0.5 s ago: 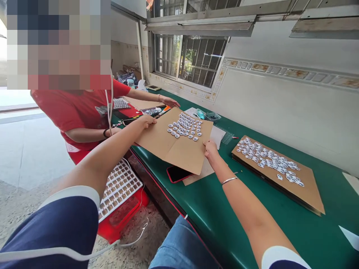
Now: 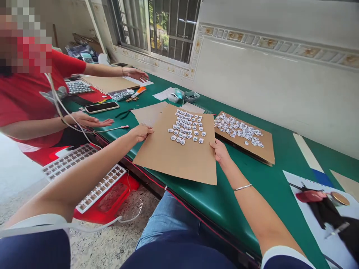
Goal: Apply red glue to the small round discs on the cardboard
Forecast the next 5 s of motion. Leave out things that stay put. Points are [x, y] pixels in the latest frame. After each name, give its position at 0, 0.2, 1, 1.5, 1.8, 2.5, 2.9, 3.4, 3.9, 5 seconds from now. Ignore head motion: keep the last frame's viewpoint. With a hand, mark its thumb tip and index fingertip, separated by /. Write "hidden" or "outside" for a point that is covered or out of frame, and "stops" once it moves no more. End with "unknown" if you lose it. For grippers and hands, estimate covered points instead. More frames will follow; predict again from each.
cardboard sheet with rows of discs: [179, 142] [197, 154] [233, 195] [233, 190] [235, 186] [247, 184] stops
left hand: [156, 125]/[157, 127] [170, 145]/[170, 143] [207, 210]/[202, 208] [236, 226]/[238, 234] [256, 237]/[267, 247] [188, 173]/[189, 170] [213, 183]/[212, 167] [211, 190]/[212, 171] [212, 194]/[212, 173] [215, 174]/[215, 161]
right hand: [208, 141]/[208, 138] [225, 155]/[223, 149] [249, 176]/[244, 170] [245, 162]/[245, 161] [244, 162]/[242, 159] [296, 207]/[295, 199] [233, 187]/[235, 174] [207, 182]/[212, 169] [205, 188]/[212, 174] [225, 187]/[230, 172]

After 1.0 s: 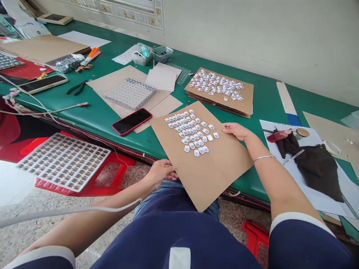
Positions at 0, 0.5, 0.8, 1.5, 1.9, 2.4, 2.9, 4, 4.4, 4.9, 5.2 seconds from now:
cardboard sheet with rows of discs: [202, 149] [204, 146] [207, 143] [212, 136] stops
left hand: [179, 167]/[175, 167] [206, 173]/[207, 179] [223, 177]/[230, 182] [157, 139]/[160, 137] [185, 144]/[185, 130] [185, 151]/[186, 134] [184, 154]/[185, 136] [187, 135]/[187, 123] [191, 138]/[189, 126] [197, 132]/[192, 121] [197, 135]/[192, 123]
right hand: [222, 132]/[219, 127] [220, 120]/[221, 119] [220, 120]/[218, 118] [257, 148]/[258, 141] [202, 143]/[206, 131] [178, 144]/[186, 132] [179, 150]/[187, 137] [193, 144]/[200, 130] [227, 144]/[236, 132] [238, 146]/[249, 135] [206, 161]/[215, 144]

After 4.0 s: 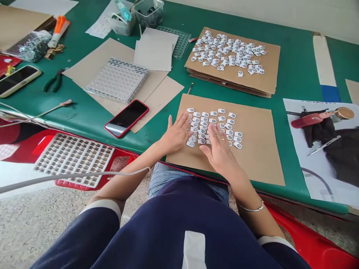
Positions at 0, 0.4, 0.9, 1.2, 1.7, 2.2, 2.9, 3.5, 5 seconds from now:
left hand: [193, 131]/[191, 116] [197, 134]/[193, 117] [204, 125]/[197, 110] [203, 128]/[197, 113] [202, 137]/[195, 120] [166, 119]/[160, 106] [170, 127]/[167, 112] [187, 132]/[182, 117] [217, 145]/[205, 125]
right hand: [200, 145]/[208, 125] [245, 143]/[256, 125] [259, 145]/[273, 128] [217, 162]/[228, 142] unknown

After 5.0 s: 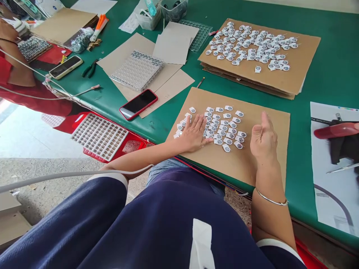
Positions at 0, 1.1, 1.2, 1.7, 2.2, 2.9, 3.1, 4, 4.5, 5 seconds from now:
left hand: [214, 141]/[207, 120] [175, 132]/[175, 120] [174, 131]/[174, 119] [191, 135]/[194, 119] [167, 120]/[164, 107] [168, 121]/[166, 109] [168, 121]/[167, 108] [167, 121]/[166, 109] [167, 121]/[166, 108] [163, 118]/[165, 109]
right hand: [257, 127]/[264, 113] [337, 152]/outside [334, 152]/outside [205, 145]/[214, 124] [197, 146]/[210, 125] [204, 156]/[213, 135] [202, 156]/[211, 138] [207, 141]/[214, 128] [203, 141]/[209, 126] [194, 133]/[200, 122]

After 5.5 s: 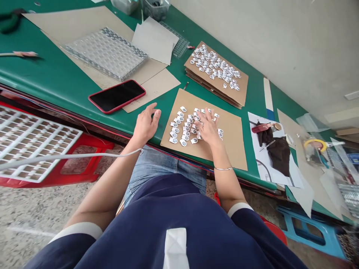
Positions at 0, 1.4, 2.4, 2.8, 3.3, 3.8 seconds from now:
left hand: [160, 111]/[157, 103] [170, 71]/[167, 72] [174, 73]/[170, 76] [174, 71]/[170, 74] [170, 74]/[169, 73] [170, 81]/[168, 79]
right hand: [196, 121]/[198, 113] [222, 139]/[221, 137] [218, 145]/[216, 141] [216, 143]/[213, 142] [260, 132]/[265, 129] [254, 123]/[257, 126]

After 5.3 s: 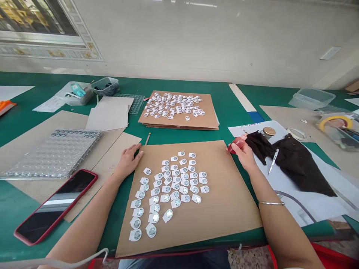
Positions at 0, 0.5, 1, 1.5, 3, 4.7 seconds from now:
red glue bottle: [237, 145] [236, 145] [238, 145] [245, 147] [246, 142] [264, 139]
thin pointed stick tool: [148, 139] [145, 137] [123, 130] [101, 153] [122, 150] [124, 149]
left hand: [142, 151]/[141, 144] [148, 142]/[143, 142] [125, 130]/[123, 130] [110, 147]/[111, 146] [139, 146]/[136, 144] [135, 148]/[132, 146]
right hand: [233, 145]/[232, 144] [233, 144]/[232, 144] [233, 143]/[233, 143] [244, 140]/[243, 141] [251, 137]/[241, 139] [271, 135]/[266, 136]

